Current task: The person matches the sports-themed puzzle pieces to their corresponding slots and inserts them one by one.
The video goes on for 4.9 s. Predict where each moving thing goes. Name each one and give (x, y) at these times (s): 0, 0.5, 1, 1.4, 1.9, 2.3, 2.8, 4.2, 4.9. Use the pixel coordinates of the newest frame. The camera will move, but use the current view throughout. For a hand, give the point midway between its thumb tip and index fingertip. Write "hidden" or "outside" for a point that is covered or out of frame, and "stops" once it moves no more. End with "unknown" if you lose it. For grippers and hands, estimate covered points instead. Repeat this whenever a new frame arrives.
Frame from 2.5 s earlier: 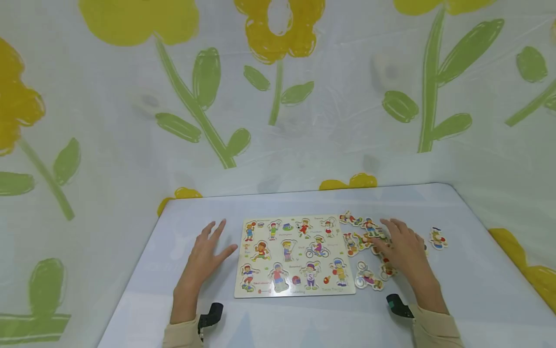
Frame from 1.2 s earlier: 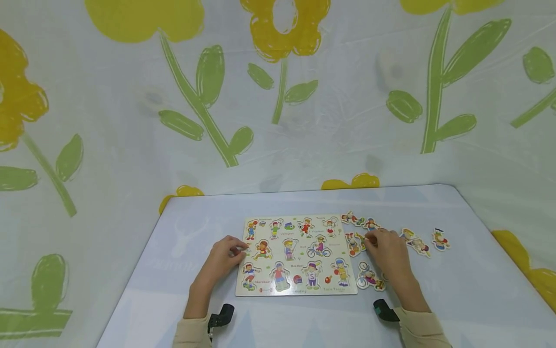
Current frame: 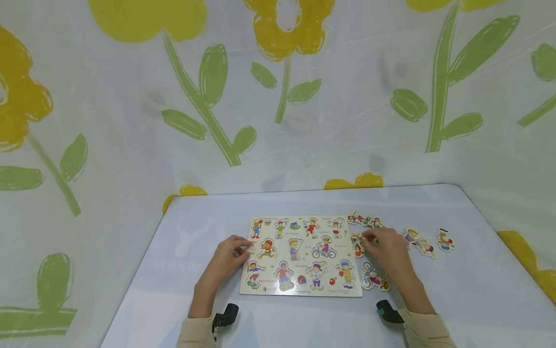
running child puzzle piece: (361, 240) (348, 243) (328, 245) (313, 247) (298, 249) (289, 251) (275, 252) (266, 251) (265, 251)
right hand: (362, 240) (347, 244) (326, 247) (311, 249) (296, 250) (285, 251) (272, 252) (262, 250) (262, 251)

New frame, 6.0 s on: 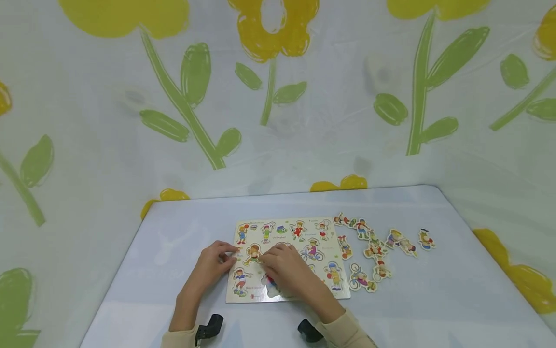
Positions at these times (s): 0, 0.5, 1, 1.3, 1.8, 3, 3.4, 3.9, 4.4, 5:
right hand: (259, 265) (288, 260) (311, 253) (325, 245) (338, 245) (352, 248) (349, 246) stops

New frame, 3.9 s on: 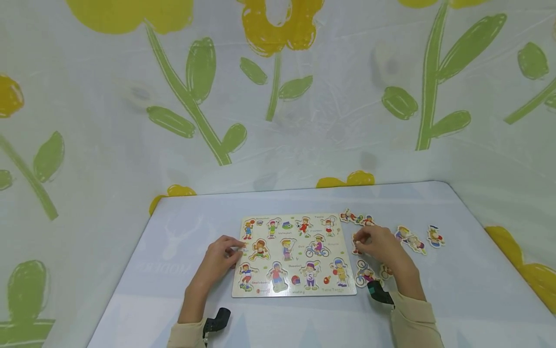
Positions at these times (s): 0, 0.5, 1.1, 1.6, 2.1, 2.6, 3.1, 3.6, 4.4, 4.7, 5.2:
basketball player puzzle piece: (359, 243) (358, 243) (357, 243) (352, 242) (351, 240) (344, 239) (339, 238) (334, 237) (318, 238) (307, 239) (295, 239)
right hand: (354, 244) (354, 245) (353, 245) (350, 243) (348, 241) (340, 238) (336, 239) (331, 238) (315, 239) (304, 241) (291, 240)

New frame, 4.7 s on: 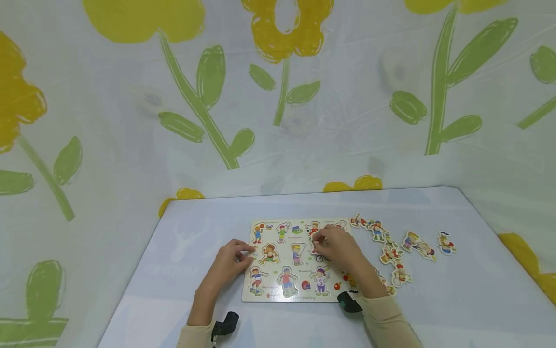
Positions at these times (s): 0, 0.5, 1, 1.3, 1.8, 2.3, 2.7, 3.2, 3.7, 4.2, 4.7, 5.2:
basketball player puzzle piece: (316, 244) (304, 243) (282, 238) (270, 237) (259, 233) stops
right hand: (313, 245) (300, 244) (278, 239) (267, 237) (257, 232) (254, 233) (254, 234) (259, 237) (283, 244) (313, 240) (335, 229) (354, 221)

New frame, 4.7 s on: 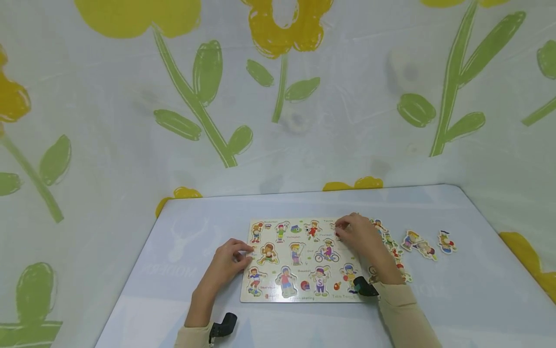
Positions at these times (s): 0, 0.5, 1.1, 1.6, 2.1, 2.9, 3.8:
skateboarder puzzle piece: (361, 222) (361, 221) (361, 222) (362, 223) (362, 224) (360, 225) (341, 228)
right hand: (335, 229) (354, 220) (357, 220) (360, 220) (359, 221) (359, 221) (340, 222)

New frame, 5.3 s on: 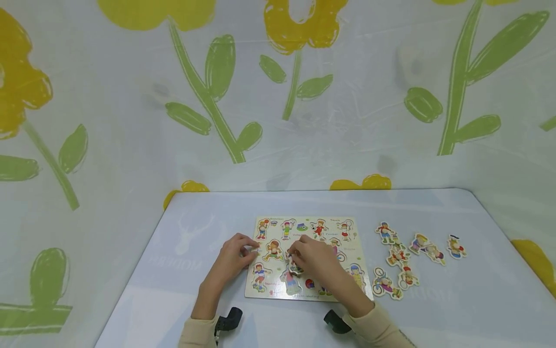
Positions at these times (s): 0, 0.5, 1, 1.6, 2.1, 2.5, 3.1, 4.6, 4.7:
skateboarder puzzle piece: (294, 263) (279, 272) (266, 275) (261, 277) stops
right hand: (289, 258) (273, 268) (263, 273) (258, 273) (256, 273) (256, 273) (256, 275) (286, 256) (290, 253)

